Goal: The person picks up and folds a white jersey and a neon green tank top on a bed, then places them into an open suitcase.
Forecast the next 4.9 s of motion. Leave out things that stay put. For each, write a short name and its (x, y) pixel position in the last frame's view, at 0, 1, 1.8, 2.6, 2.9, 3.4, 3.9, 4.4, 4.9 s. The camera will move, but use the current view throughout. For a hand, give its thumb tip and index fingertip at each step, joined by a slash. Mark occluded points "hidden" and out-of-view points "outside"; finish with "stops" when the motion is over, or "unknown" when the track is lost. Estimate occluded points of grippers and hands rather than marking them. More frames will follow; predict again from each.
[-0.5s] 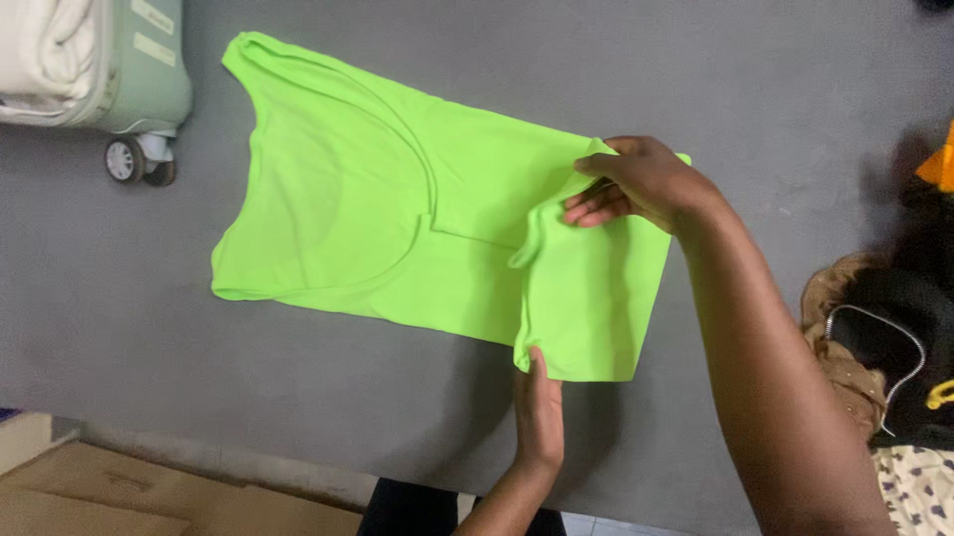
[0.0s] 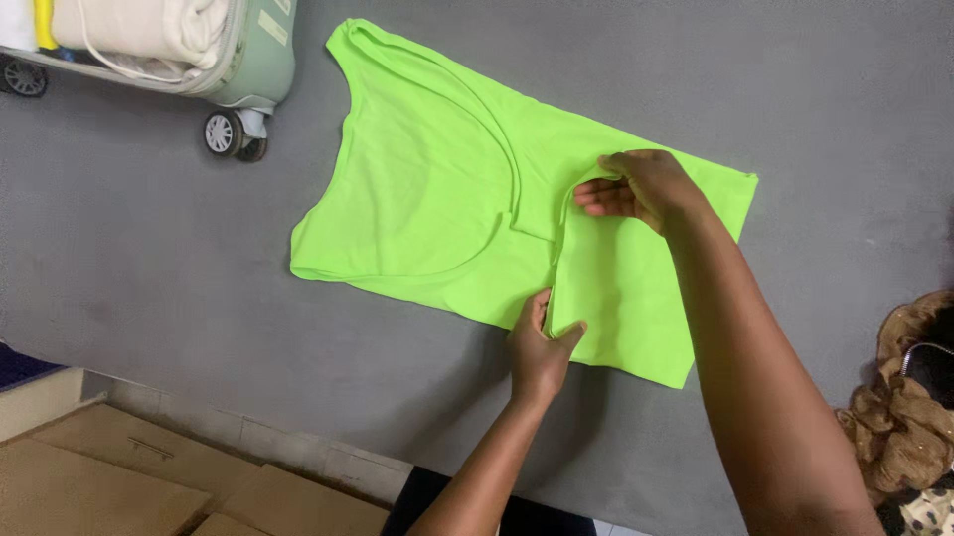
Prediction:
neon green tank top: (514, 216) (506, 189) (535, 202) (386, 195) (370, 179) (383, 156) (403, 180) (433, 138) (439, 258)
left hand: (580, 322)/(553, 288) (608, 175)/(597, 114) (708, 351)/(710, 306) (321, 277)/(352, 242) (294, 257)/(278, 242) (372, 188)/(349, 135) (471, 112)/(506, 92) (275, 63)/(289, 50) (309, 284)/(328, 283)
right hand: (606, 152)/(598, 165) (681, 171)/(725, 135) (737, 176)/(755, 212) (406, 67)/(421, 55) (331, 126)/(341, 88) (420, 205)/(475, 176) (427, 273)/(447, 275) (563, 284)/(573, 278) (505, 382)/(487, 353)

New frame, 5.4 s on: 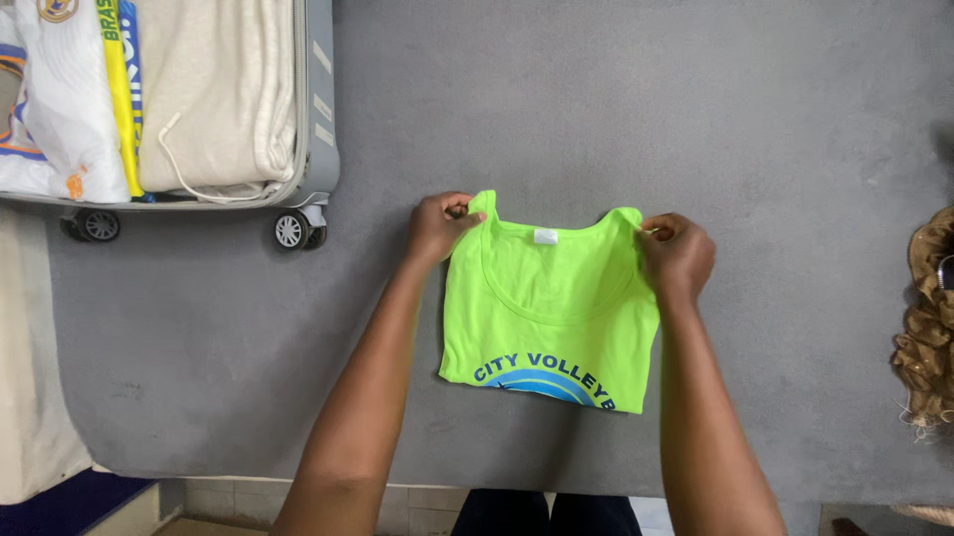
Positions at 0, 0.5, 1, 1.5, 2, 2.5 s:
neon green tank top: (549, 313) (549, 306) (559, 316) (591, 391) outside outside
left hand: (483, 214)/(475, 203) (458, 207)/(439, 192) (480, 306)/(467, 306) (461, 408)/(464, 376) outside outside
right hand: (637, 235)/(650, 227) (654, 226)/(682, 217) (616, 335)/(620, 325) (699, 369)/(677, 333) outside/(680, 435) outside/(499, 500)

